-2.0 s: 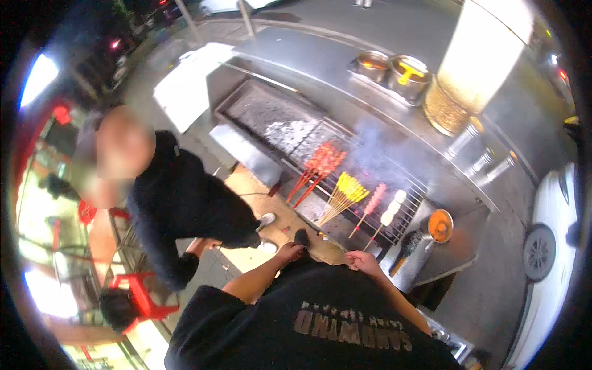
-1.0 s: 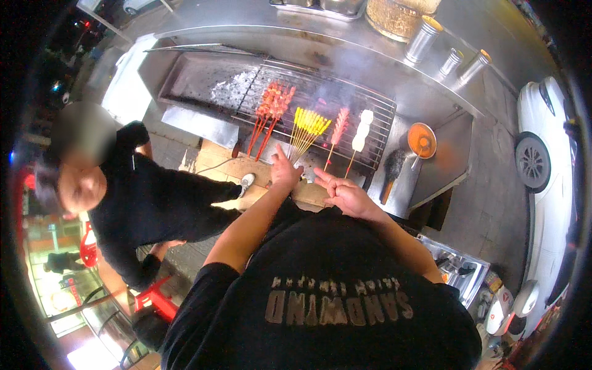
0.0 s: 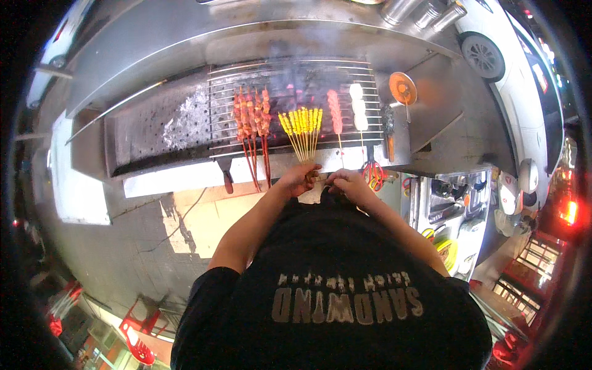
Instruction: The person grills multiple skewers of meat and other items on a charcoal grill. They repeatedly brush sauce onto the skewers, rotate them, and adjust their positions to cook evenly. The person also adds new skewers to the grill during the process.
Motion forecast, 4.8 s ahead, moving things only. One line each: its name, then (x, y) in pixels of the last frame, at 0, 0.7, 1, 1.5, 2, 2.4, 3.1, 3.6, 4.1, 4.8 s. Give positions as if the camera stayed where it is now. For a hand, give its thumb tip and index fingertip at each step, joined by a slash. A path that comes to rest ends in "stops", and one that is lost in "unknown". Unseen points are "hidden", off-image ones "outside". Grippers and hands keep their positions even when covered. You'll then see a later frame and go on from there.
basting brush with orange-yellow handle: outside outside outside outside (297, 112) (306, 148) (312, 151) (314, 142) (333, 141) (314, 153)
left hand: (313, 162)/(319, 166) (318, 163)/(319, 168) (317, 165)/(320, 170) (316, 166)/(320, 171) (314, 166)/(317, 169) (312, 164)/(317, 164) (309, 164)/(314, 165) (305, 164)/(284, 162) (308, 159)/(311, 165) (312, 164)/(310, 168)
right hand: (336, 181)/(331, 182) (243, 10)/outside outside outside (306, 128)/(305, 115) (312, 173)/(312, 159) (317, 174)/(316, 163) (318, 160)/(316, 149) (340, 164)/(339, 151) (316, 181)/(318, 167)

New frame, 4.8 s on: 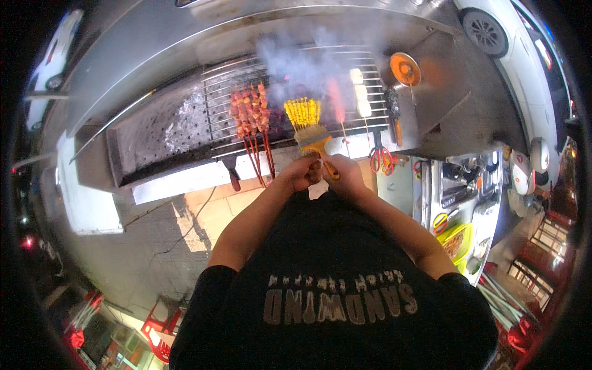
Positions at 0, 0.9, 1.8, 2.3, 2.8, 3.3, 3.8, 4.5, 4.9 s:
basting brush with orange-yellow handle: (316, 145) (317, 127) (285, 94) (304, 131) (320, 133) (307, 84) (314, 107) outside outside
left hand: (318, 155)/(316, 160) (316, 155)/(323, 155) (320, 156)/(324, 156) (316, 152)/(319, 158) (314, 152)/(320, 155) (315, 156)/(319, 156) (316, 155)/(322, 156) (320, 167)/(323, 164) (302, 193)/(305, 192)
right hand: (321, 173)/(322, 158) (328, 145)/(327, 132) (288, 83)/(291, 84) (314, 158)/(313, 142) (330, 153)/(330, 143) (308, 72)/(310, 75) (326, 131)/(323, 118) (247, 19)/(247, 3) (245, 27)/(242, 22)

